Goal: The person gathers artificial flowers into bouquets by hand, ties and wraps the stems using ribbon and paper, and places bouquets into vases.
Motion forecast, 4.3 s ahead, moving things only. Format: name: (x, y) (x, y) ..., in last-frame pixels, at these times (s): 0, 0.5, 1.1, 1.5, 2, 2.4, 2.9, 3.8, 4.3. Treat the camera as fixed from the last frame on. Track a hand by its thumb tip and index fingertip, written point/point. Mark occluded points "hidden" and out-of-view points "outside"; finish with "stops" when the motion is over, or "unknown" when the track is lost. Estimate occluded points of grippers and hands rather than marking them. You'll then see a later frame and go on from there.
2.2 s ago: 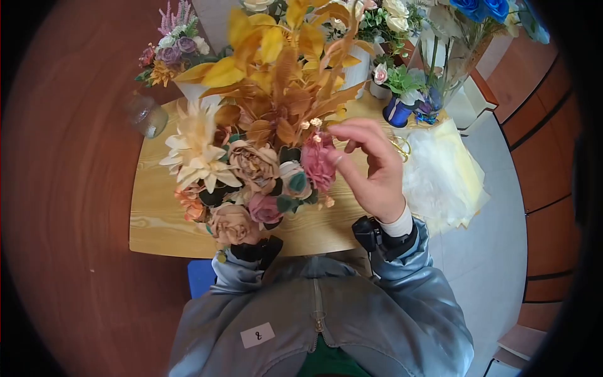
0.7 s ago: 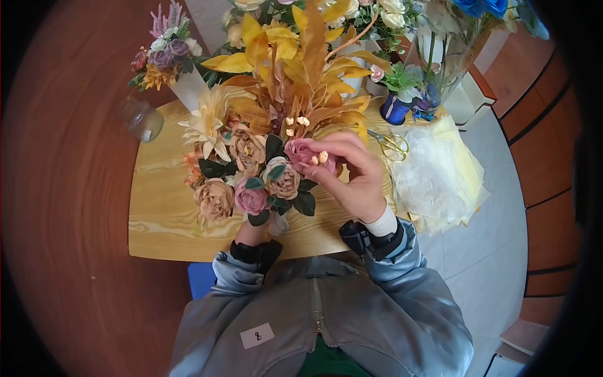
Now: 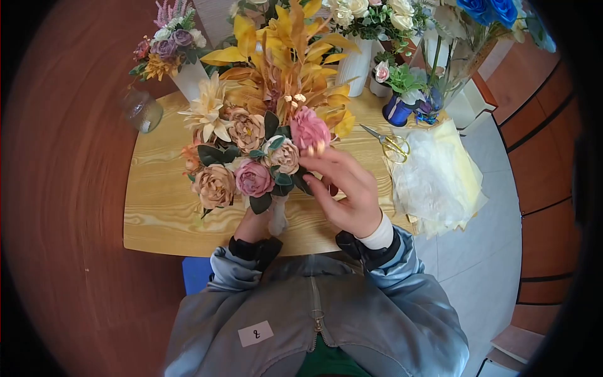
bouquet of roses, cream dahlias and golden leaves: (269, 118) (278, 124) (271, 120) (269, 118) (271, 118) (271, 117) (277, 124) (274, 123) (256, 127)
left hand: (282, 209)/(281, 191) (282, 208)/(283, 195) (274, 200)/(277, 186) (278, 168)/(290, 173) (274, 186)/(289, 183) (278, 188)/(289, 185) (286, 212)/(288, 198) (280, 218)/(282, 195) (267, 196)/(279, 186)
right hand: (318, 180)/(309, 160) (316, 184)/(303, 149) (323, 170)/(319, 156) (301, 183)/(299, 169) (303, 178)/(302, 160) (303, 179)/(308, 154) (306, 188)/(306, 137) (302, 193)/(307, 151) (324, 178)/(330, 158)

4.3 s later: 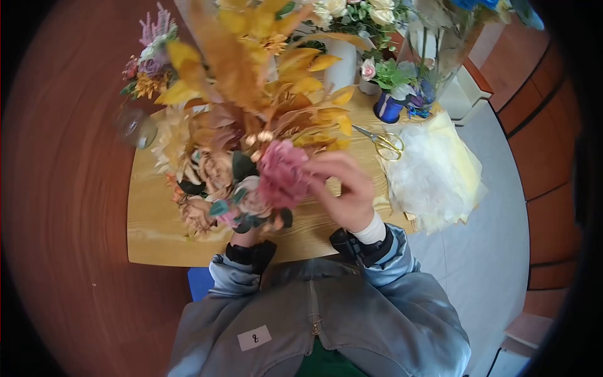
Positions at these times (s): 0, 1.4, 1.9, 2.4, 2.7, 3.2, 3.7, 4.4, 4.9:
left hand: (261, 204)/(272, 194) (274, 216)/(272, 191) unknown
right hand: (305, 185)/(307, 165) (279, 192)/(275, 175) (287, 193)/(276, 186) (287, 190)/(273, 165) (284, 183)/(271, 159) (272, 210)/(272, 173) (287, 214)/(273, 206) (276, 210)/(262, 191) (278, 220)/(254, 206)

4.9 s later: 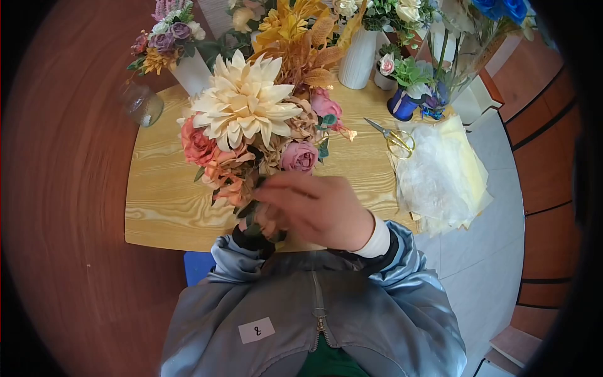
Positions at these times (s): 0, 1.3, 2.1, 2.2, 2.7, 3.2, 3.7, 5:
bouquet of roses, cream dahlias and golden leaves: hidden (264, 118) (266, 117) (264, 117) (259, 108) (255, 110) (254, 116) (248, 105)
right hand: (290, 211)/(267, 194) (316, 161)/(315, 137) (314, 169)/(302, 163) (317, 165)/(307, 156) (325, 151)/(311, 136) (310, 162)/(304, 148) (309, 174)/(302, 162) (297, 182)/(295, 161)

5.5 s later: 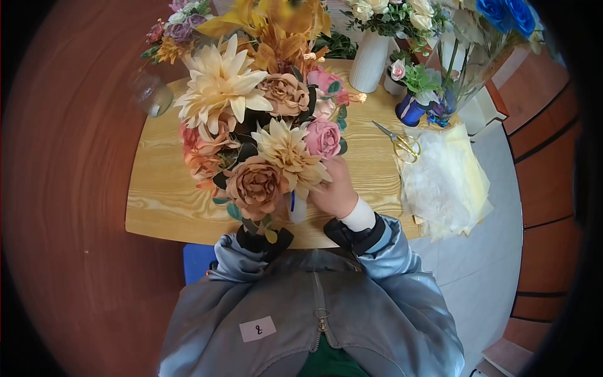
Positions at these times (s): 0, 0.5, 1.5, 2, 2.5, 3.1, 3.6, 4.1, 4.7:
bouquet of roses, cream dahlias and golden leaves: (264, 113) (265, 117) (272, 118) (263, 118) (240, 118) (215, 129) (206, 127) hidden hidden
left hand: (277, 189)/(272, 175) (258, 183)/(267, 175) (230, 190)/(247, 213) (218, 205)/(244, 216) (244, 212)/(269, 208) (244, 207)/(259, 194) (249, 178)/(256, 167) unknown
right hand: (302, 183)/(296, 154) (299, 181)/(292, 156) (303, 174)/(298, 153) (315, 175)/(313, 155) (281, 201)/(273, 185) (287, 196)/(267, 177) (271, 166)/(262, 123) (269, 163)/(270, 145) (273, 158)/(261, 149)

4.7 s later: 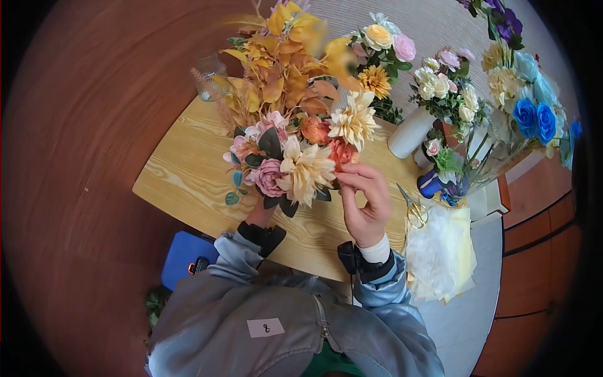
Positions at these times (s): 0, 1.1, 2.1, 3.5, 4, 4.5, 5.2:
bouquet of roses, cream dahlias and golden leaves: hidden hidden hidden (296, 137) (361, 152) (371, 151) (359, 154)
right hand: (343, 183)/(342, 173) (347, 194)/(340, 187) (346, 156)/(347, 134) (316, 199)/(316, 185) (352, 209)/(356, 202) (358, 211)/(361, 212) (390, 180)/(359, 179)

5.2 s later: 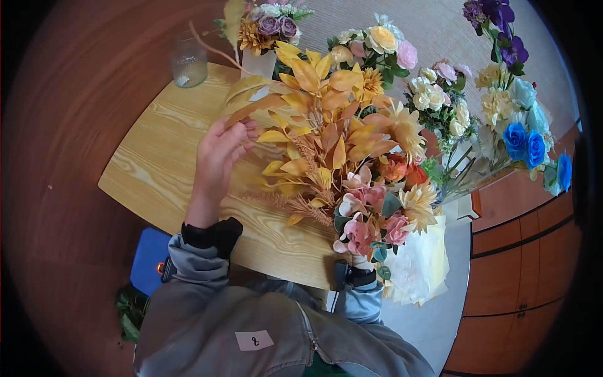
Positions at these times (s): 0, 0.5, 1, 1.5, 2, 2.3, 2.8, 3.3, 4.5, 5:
bouquet of roses, cream dahlias and golden leaves: (353, 165) (346, 169) (346, 171) (344, 178) (350, 178) (352, 180) (359, 182) (355, 189) (358, 185) (364, 178)
left hand: (239, 129)/(246, 117) (285, 163)/(286, 144) (269, 147)/(269, 132) (304, 162)/(299, 148) (307, 163)/(303, 153) (329, 157)/(324, 140) (327, 162)/(330, 156) (333, 166)/(339, 150) (319, 119)/(307, 100) (287, 114)/(284, 108)
right hand: (382, 194)/(353, 194) (364, 197)/(334, 201) (366, 202)/(336, 203) (368, 212)/(338, 211) (374, 219)/(345, 213) (377, 221)/(348, 214) (384, 226)/(355, 217) (387, 229)/(357, 218) (384, 222)/(350, 207) (392, 220)/(357, 202)

